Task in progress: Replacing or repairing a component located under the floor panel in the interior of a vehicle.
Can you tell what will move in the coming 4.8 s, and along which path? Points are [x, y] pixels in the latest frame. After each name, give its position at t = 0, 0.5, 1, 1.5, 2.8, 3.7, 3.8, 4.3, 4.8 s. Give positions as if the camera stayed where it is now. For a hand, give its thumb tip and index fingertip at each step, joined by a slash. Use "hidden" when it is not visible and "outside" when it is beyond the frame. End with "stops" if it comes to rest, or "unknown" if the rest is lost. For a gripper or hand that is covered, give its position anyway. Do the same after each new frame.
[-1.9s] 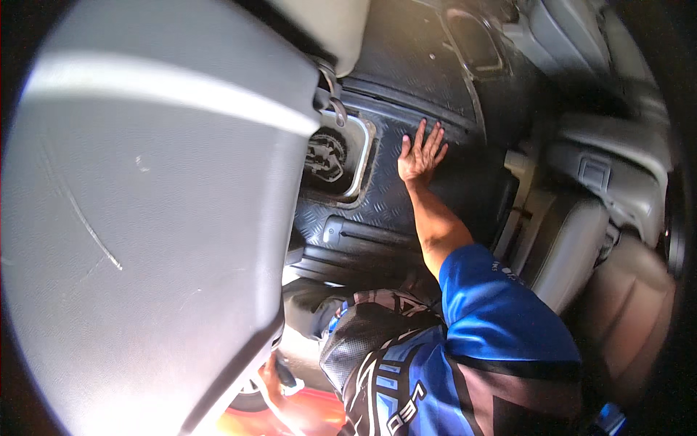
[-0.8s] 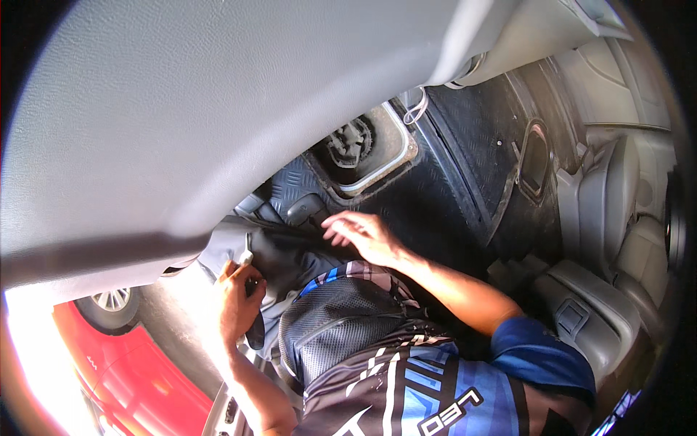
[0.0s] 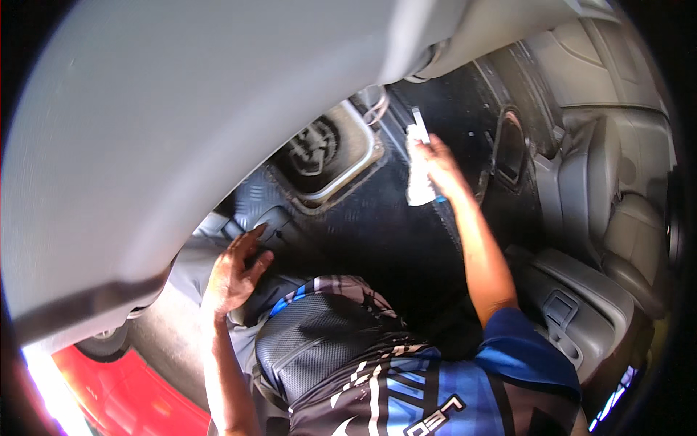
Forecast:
blue-handled screwdriver: [427, 153] [350, 246] [355, 253] stops
green and white rag: [418, 174] [351, 240] [358, 240] stops
left hand: [270, 255]/[264, 227] [240, 251]/[241, 231] [233, 246]/[237, 227] [229, 244]/[234, 226] [296, 217]/[296, 201] [295, 152]/[290, 147] [310, 171]/[306, 151] [307, 161]/[305, 149] [305, 163]/[304, 152]
right hand: [415, 143]/[412, 142] [355, 255]/[351, 230] [318, 161]/[318, 152] [300, 159]/[304, 142] [346, 152]/[348, 147] [337, 156]/[339, 150] [345, 158]/[348, 154] [321, 168]/[318, 147] [317, 166]/[312, 154]

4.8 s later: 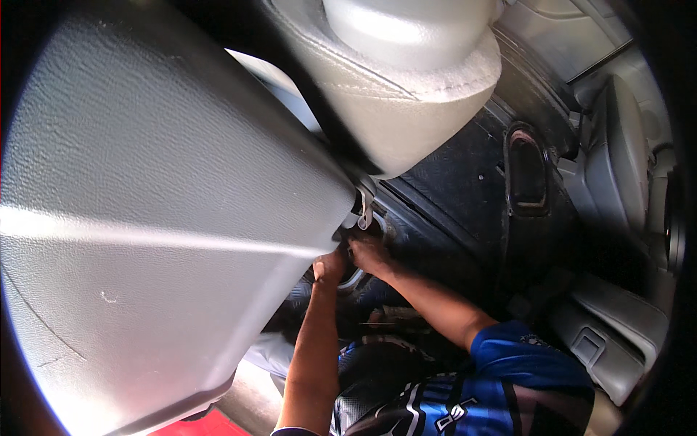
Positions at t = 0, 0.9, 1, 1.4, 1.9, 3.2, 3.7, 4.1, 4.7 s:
left hand: [343, 248]/[340, 237] [347, 247]/[343, 240] [349, 239]/[343, 235] [347, 241]/[340, 230] [347, 239]/[342, 222] [349, 245]/[345, 230] [344, 247]/[343, 228] [345, 244]/[341, 226] [348, 248]/[344, 232]

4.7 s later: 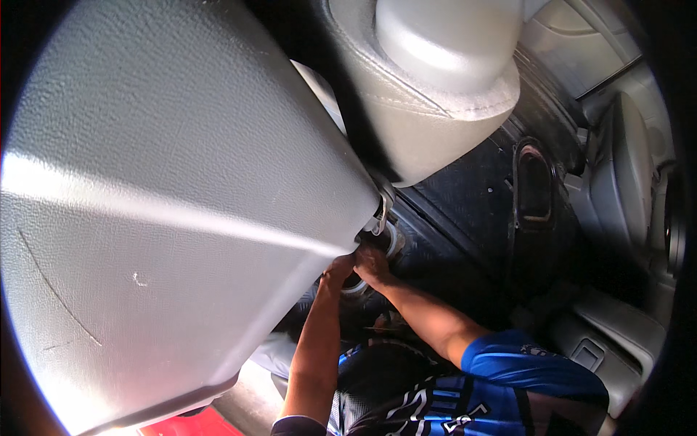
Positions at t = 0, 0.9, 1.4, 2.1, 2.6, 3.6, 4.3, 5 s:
right hand: [353, 257]/[353, 239] [355, 258]/[358, 248] [351, 258]/[352, 245] [352, 253]/[351, 241] [370, 250]/[364, 246] [362, 251]/[367, 242] [356, 256]/[358, 244] [356, 263]/[357, 244]

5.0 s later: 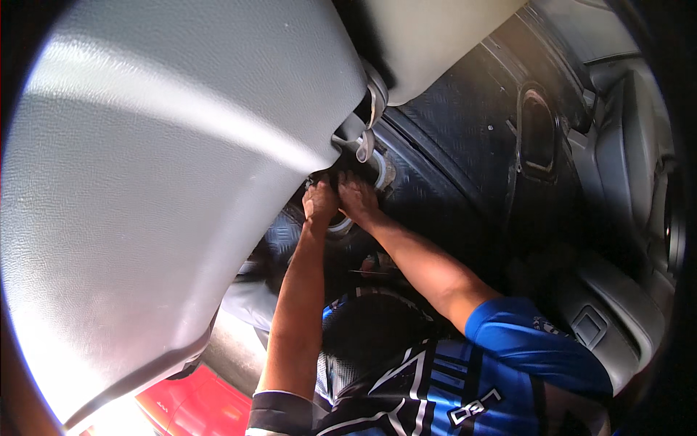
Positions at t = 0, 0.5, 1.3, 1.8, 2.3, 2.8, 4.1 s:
wired electrical connector: hidden hidden [318, 178] [308, 201] [319, 200] hidden hidden
left hand: [332, 189]/[327, 182] [334, 189]/[331, 176] [331, 189]/[323, 180] [319, 257]/[320, 240] [254, 293]/[254, 282] [254, 294]/[254, 283] [249, 301]/[249, 291]
right hand: [341, 199]/[343, 178] [343, 186]/[341, 175] [333, 200]/[338, 174] [327, 248]/[322, 224] [324, 211]/[326, 200] [314, 211]/[321, 204] [326, 216]/[330, 216]

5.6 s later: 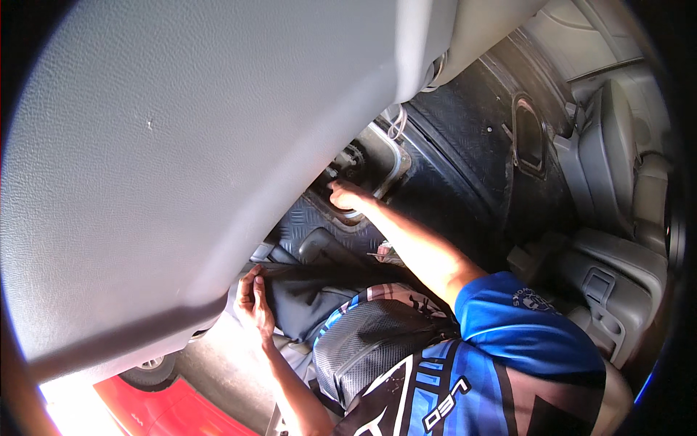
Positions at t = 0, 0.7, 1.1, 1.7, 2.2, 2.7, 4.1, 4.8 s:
blue-handled screwdriver: [387, 257] [387, 257] [387, 257] [387, 257] [387, 257] [387, 257] [338, 185] [335, 186]
left hand: [258, 276]/[260, 267] [251, 285]/[253, 275] [250, 289]/[251, 279] [251, 283]/[252, 274] [247, 290]/[249, 282] [248, 289]/[250, 279] [243, 291]/[246, 281] [243, 294]/[245, 284]
right hand: [332, 193]/[335, 196] [313, 201]/[305, 204] [310, 208]/[309, 211] [328, 213]/[327, 214] [315, 203]/[321, 205] [341, 183]/[343, 181] [330, 169]/[331, 163] [335, 166]/[335, 168]

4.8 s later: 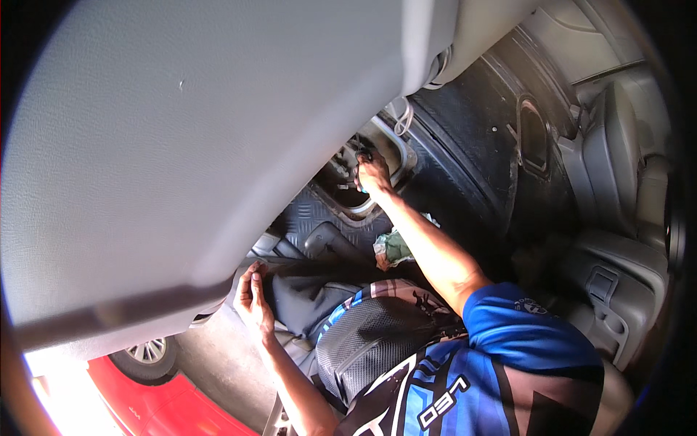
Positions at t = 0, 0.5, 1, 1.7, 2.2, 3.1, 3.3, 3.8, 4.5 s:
blue-handled screwdriver: [359, 174] [370, 166] [365, 172] [452, 236] [444, 225] stops
left hand: [254, 275]/[257, 265] [254, 271]/[258, 261] [253, 274]/[257, 264] [308, 252]/[304, 245] [276, 247]/[282, 244] [332, 209]/[328, 210] [342, 185]/[342, 178] [334, 162]/[326, 155] [313, 166]/[300, 162]
right hand: [360, 155]/[360, 157] [360, 145]/[358, 147] [362, 150]/[363, 152] [444, 235]/[445, 219] [400, 247]/[408, 235] [339, 180]/[349, 164] [340, 174]/[347, 156] [339, 170]/[346, 160] [327, 173]/[333, 169]

